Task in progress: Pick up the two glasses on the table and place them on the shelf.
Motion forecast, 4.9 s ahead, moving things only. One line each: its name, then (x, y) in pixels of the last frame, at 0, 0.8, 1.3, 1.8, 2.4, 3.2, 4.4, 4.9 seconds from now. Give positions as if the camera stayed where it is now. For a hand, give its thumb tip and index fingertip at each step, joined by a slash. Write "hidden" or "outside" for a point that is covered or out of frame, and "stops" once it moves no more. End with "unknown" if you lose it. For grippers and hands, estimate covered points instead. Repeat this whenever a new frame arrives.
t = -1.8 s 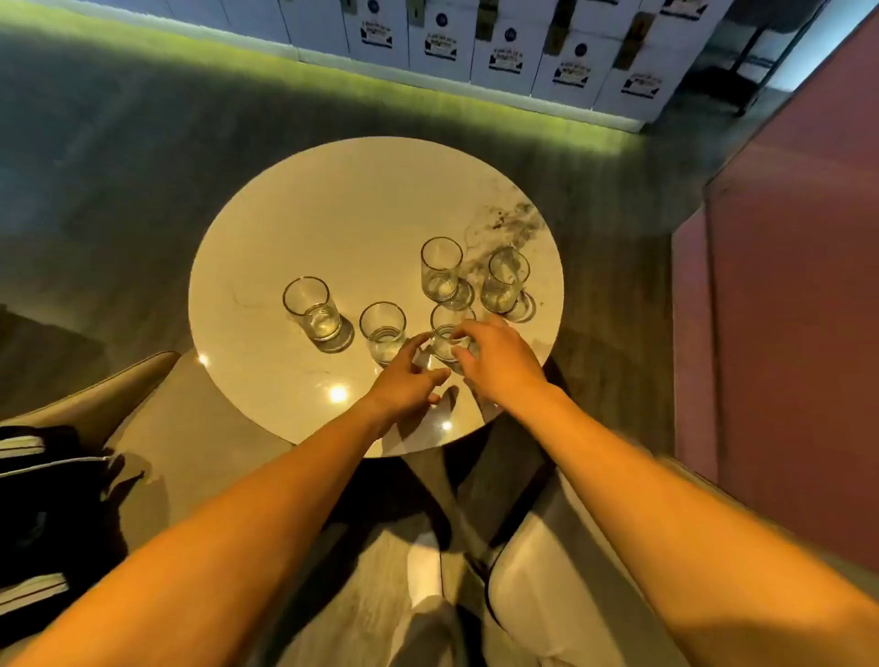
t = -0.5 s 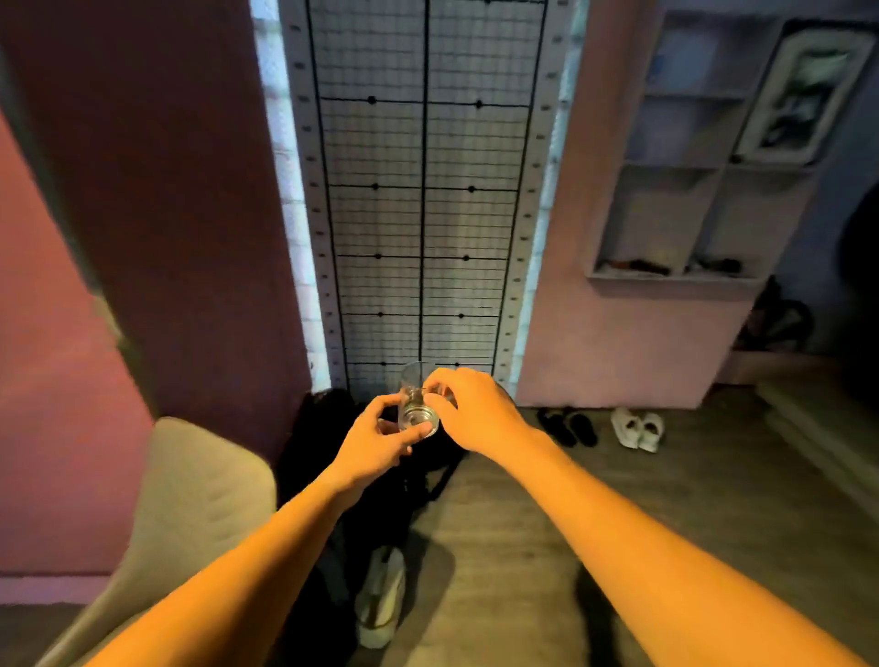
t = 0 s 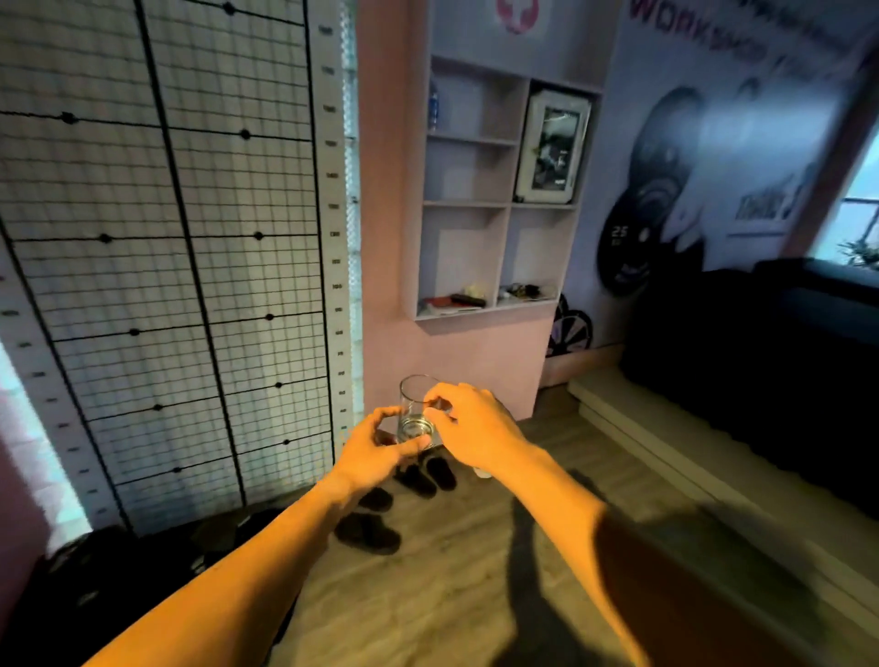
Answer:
clear drinking glass: (419, 410) (483, 236) (458, 192) (438, 183) (426, 185) stops
left hand: (430, 442)/(410, 414) (489, 249)/(473, 242) (466, 196)/(449, 195) (444, 187)/(437, 187) (438, 192)/(424, 192) (395, 229)/(390, 228) unknown
right hand: (428, 409)/(424, 403) (490, 230)/(487, 230) (464, 186)/(462, 186) (442, 178)/(440, 179) (430, 181)/(424, 172) (400, 219)/(399, 218) unknown

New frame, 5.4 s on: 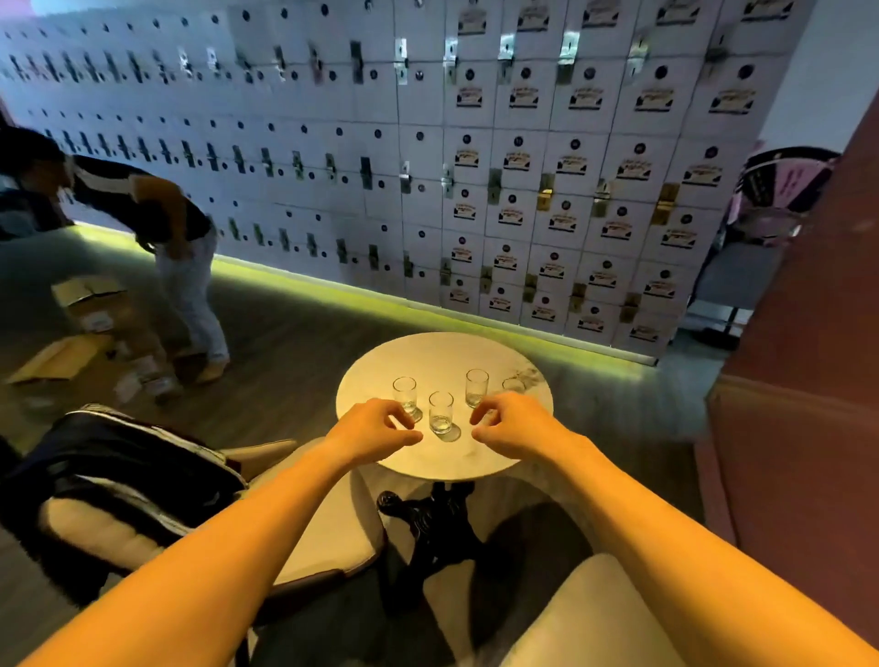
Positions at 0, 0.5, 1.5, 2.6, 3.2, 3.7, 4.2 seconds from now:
clear drinking glass: (441, 413) (441, 413) (570, 400) hidden hidden hidden hidden
left hand: (424, 432)/(415, 429) (429, 416)/(421, 404) (575, 422)/(579, 402) unknown
right hand: (473, 431)/(466, 424) (453, 401)/(451, 397) (579, 405)/(584, 404) unknown

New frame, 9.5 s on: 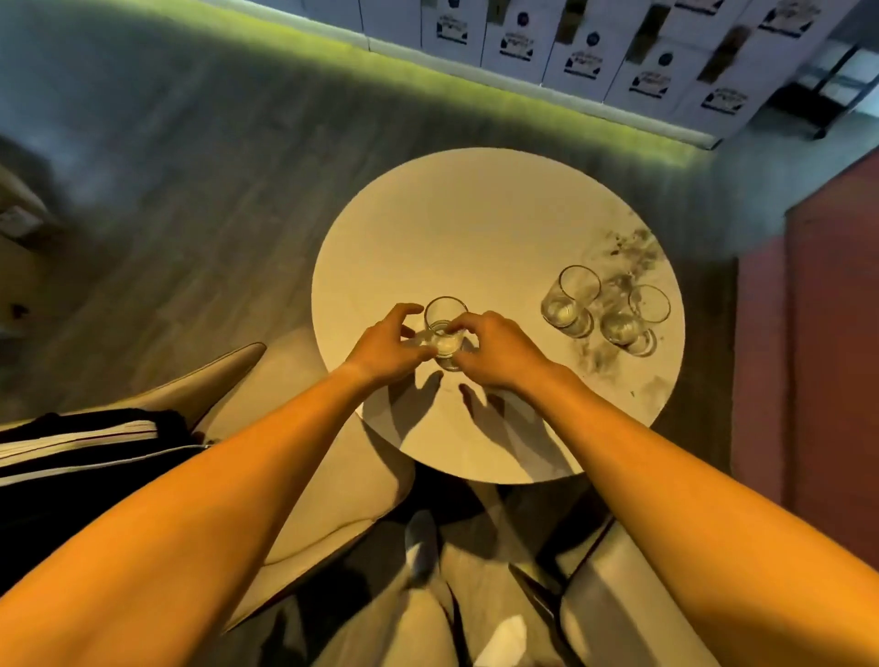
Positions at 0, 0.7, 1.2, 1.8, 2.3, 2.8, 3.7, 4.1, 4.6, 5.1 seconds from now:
clear drinking glass: (446, 330) (684, 398) hidden hidden hidden hidden hidden hidden hidden hidden
left hand: (441, 350)/(424, 312) (670, 433)/(685, 355) unknown
right hand: (446, 355)/(444, 331) (697, 420)/(690, 401) unknown

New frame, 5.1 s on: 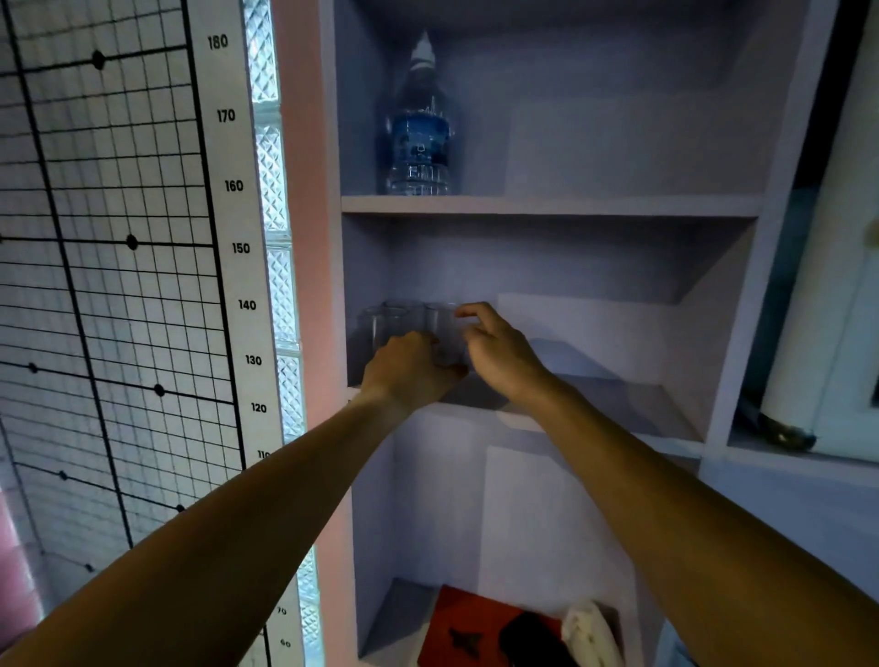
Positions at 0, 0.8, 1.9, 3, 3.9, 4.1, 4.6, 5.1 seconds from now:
clear drinking glass: (445, 334) (420, 340) stops
left hand: (464, 359)/(447, 363) (38, 517)/(14, 522) unknown
right hand: (473, 326)/(454, 310) (94, 506)/(92, 492) unknown

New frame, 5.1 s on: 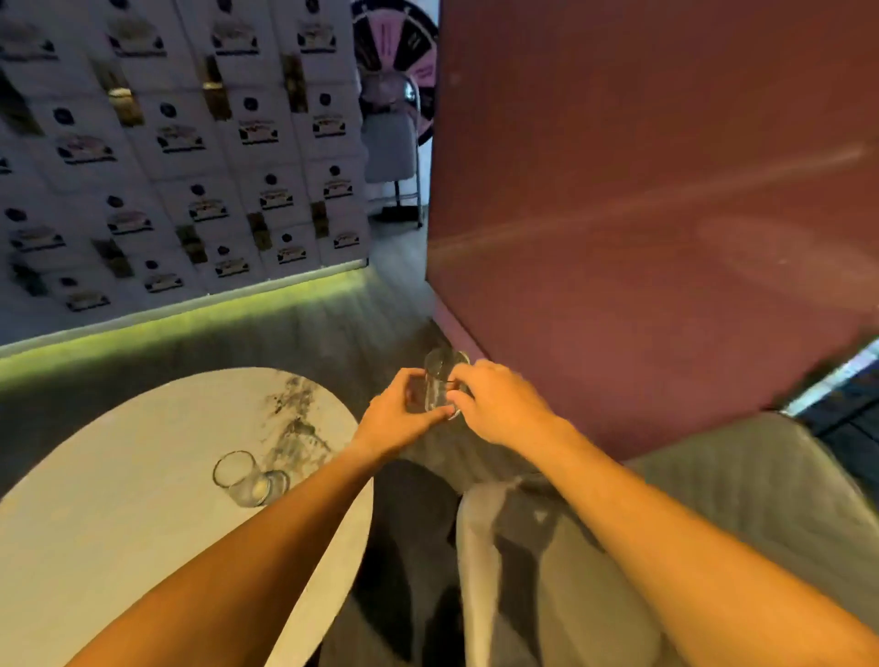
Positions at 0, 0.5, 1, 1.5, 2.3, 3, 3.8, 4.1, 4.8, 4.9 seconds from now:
clear drinking glass: (444, 382) outside hidden hidden hidden hidden hidden hidden hidden hidden
left hand: (472, 412)/(448, 382) outside unknown
right hand: (466, 394)/(469, 389) outside unknown

